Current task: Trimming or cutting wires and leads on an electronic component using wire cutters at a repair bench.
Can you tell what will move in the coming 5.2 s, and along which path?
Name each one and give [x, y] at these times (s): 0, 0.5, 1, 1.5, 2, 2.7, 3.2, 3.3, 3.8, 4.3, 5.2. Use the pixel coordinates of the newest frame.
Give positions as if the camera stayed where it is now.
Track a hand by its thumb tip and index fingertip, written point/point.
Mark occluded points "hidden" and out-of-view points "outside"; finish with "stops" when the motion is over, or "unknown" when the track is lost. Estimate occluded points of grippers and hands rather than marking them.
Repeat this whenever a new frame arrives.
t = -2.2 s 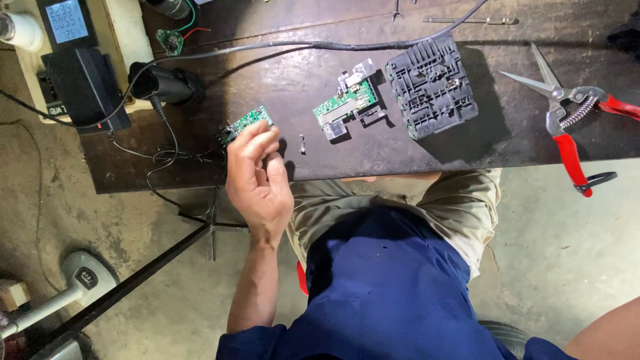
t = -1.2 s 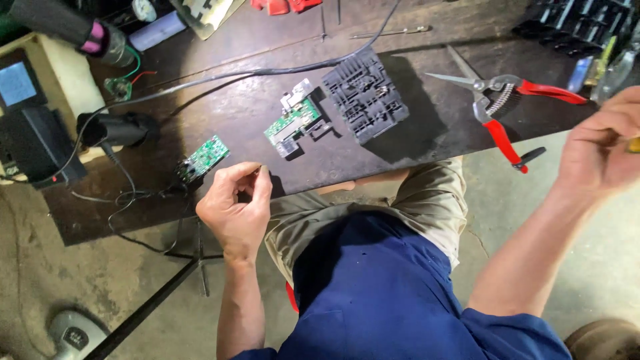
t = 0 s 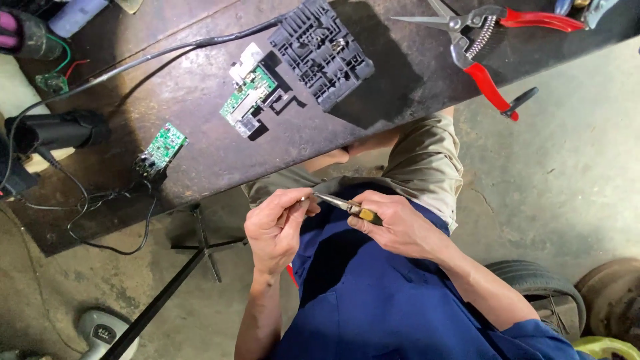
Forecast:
small bent metal strip: [306, 198] [307, 194] [301, 199] [298, 200] [301, 197] [296, 199] [298, 203] [298, 203] [277, 189] [262, 175] [233, 149]
yellow-green needle-nose pliers: [355, 209] [350, 208] [345, 214] [343, 214] [344, 213] [341, 214] [341, 219] [340, 218] [357, 208] [439, 116] outside
left hand: [304, 197]/[312, 194] [300, 197]/[310, 192] [299, 199]/[311, 192] [295, 199]/[306, 194] [299, 200]/[304, 192] [293, 196]/[299, 198] [294, 199]/[299, 204] [296, 198]/[301, 203] [272, 188]/[276, 186] [237, 141]/[223, 128] [458, 146]/[385, 87]
right hand: [348, 219]/[371, 226] [342, 219]/[365, 228] [336, 222]/[358, 231] [334, 223]/[357, 230] [334, 222]/[359, 229] [331, 223]/[357, 230] [331, 228]/[357, 233] [330, 225]/[354, 231] [347, 219]/[354, 232] [429, 128]/[427, 157] outside

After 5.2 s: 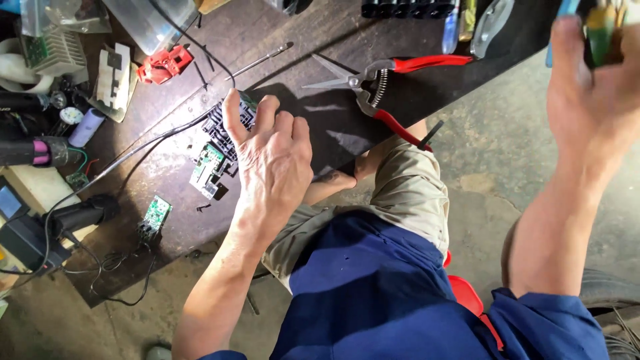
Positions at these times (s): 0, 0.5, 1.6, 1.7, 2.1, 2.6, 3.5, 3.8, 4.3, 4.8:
yellow-green needle-nose pliers: [600, 25] [579, 11] hidden hidden hidden outside hidden hidden hidden hidden
red-handled snips: [373, 85] [373, 85] [441, 157] [425, 189] [361, 241] [352, 242] [318, 250] [321, 254] stops
left hand: [371, 184]/[294, 146] [344, 185]/[306, 120] [259, 192]/[253, 185] [259, 190]/[259, 189] [247, 229]/[244, 218] [287, 210]/[287, 203] [249, 236]/[257, 235] [256, 237]/[264, 236] stops
right hand: [568, 27]/[586, 67] [503, 34]/[535, 21] [405, 199]/[416, 146] [402, 211]/[386, 193] [337, 256]/[332, 232] [341, 252]/[336, 234] [303, 259]/[299, 253] [305, 263]/[302, 258] [307, 259]/[304, 256] [307, 256]/[305, 254]

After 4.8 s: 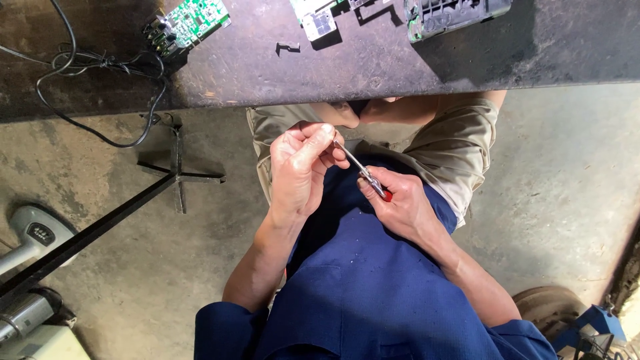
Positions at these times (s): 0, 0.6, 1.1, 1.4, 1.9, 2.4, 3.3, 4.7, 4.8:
small shiny metal tab: [334, 139] [336, 140] [340, 142] [340, 141] [349, 143] [352, 142] [347, 138] stops
left hand: [332, 128]/[335, 134] [333, 128]/[336, 134] [336, 130]/[337, 134] [338, 129]/[339, 134] [346, 131]/[347, 134] [348, 133]/[350, 137] [344, 124]/[343, 132] stops
right hand: [361, 181]/[357, 178] [361, 181]/[360, 179] [361, 178]/[360, 178] [362, 178]/[361, 179] [363, 181]/[367, 188] [363, 177]/[370, 186] [361, 174]/[366, 181] [360, 175]/[370, 188] [360, 174]/[369, 188]

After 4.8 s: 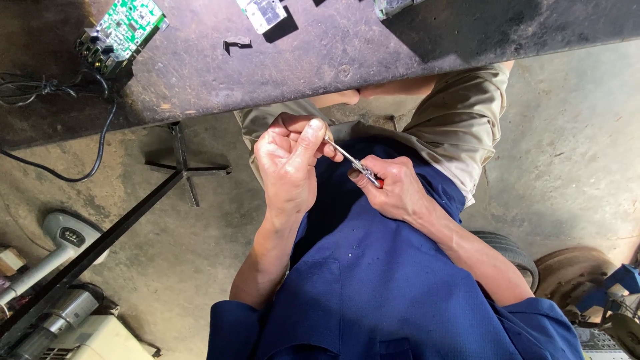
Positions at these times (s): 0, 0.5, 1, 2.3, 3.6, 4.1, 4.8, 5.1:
small shiny metal tab: [326, 137] [318, 132] [331, 132] [392, 127] [417, 133] [382, 126] [350, 133] [352, 137]
red-handled snips: [367, 173] [367, 167] [376, 164] [406, 161] [442, 172] [410, 170] [391, 162] [391, 161]
left hand: [321, 124]/[321, 130] [309, 122]/[310, 118] [325, 136]/[320, 126] [389, 134]/[383, 126] [413, 132]/[413, 120] [381, 131]/[375, 127] [351, 139]/[360, 146] [353, 146]/[366, 153]
right hand: [350, 168]/[362, 181] [353, 167]/[364, 167] [359, 162]/[375, 162] [392, 160]/[404, 156] [425, 163]/[425, 172] [394, 168]/[405, 168] [382, 163]/[397, 157] [386, 162]/[399, 156]

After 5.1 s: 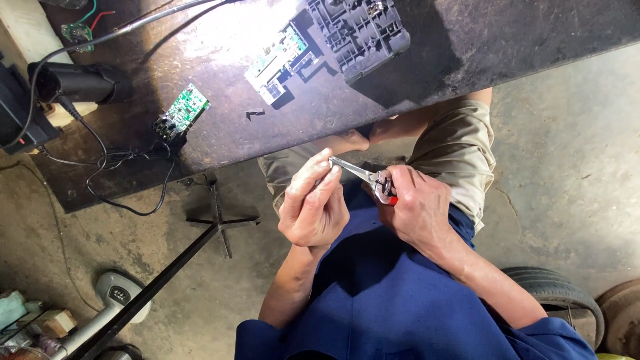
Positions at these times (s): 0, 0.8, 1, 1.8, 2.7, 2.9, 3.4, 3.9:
small shiny metal tab: [331, 162] [326, 165] [325, 166] [327, 166] [461, 171] [511, 176] [576, 185] [470, 159]
red-handled snips: [380, 185] [375, 188] [375, 189] [377, 187] [449, 196] [472, 202] [500, 202] [523, 185]
left hand: [333, 168]/[342, 172] [325, 172]/[321, 165] [326, 173]/[321, 167] [329, 173]/[323, 166] [456, 181]/[457, 176] [504, 183]/[507, 177] [574, 190]/[580, 184] [464, 163]/[473, 153]
right hand: [375, 186]/[387, 180] [364, 189]/[376, 187] [362, 189]/[376, 187] [368, 187]/[378, 184] [440, 190]/[441, 197] [465, 189]/[465, 200] [495, 190]/[500, 209] [497, 175]/[490, 179]

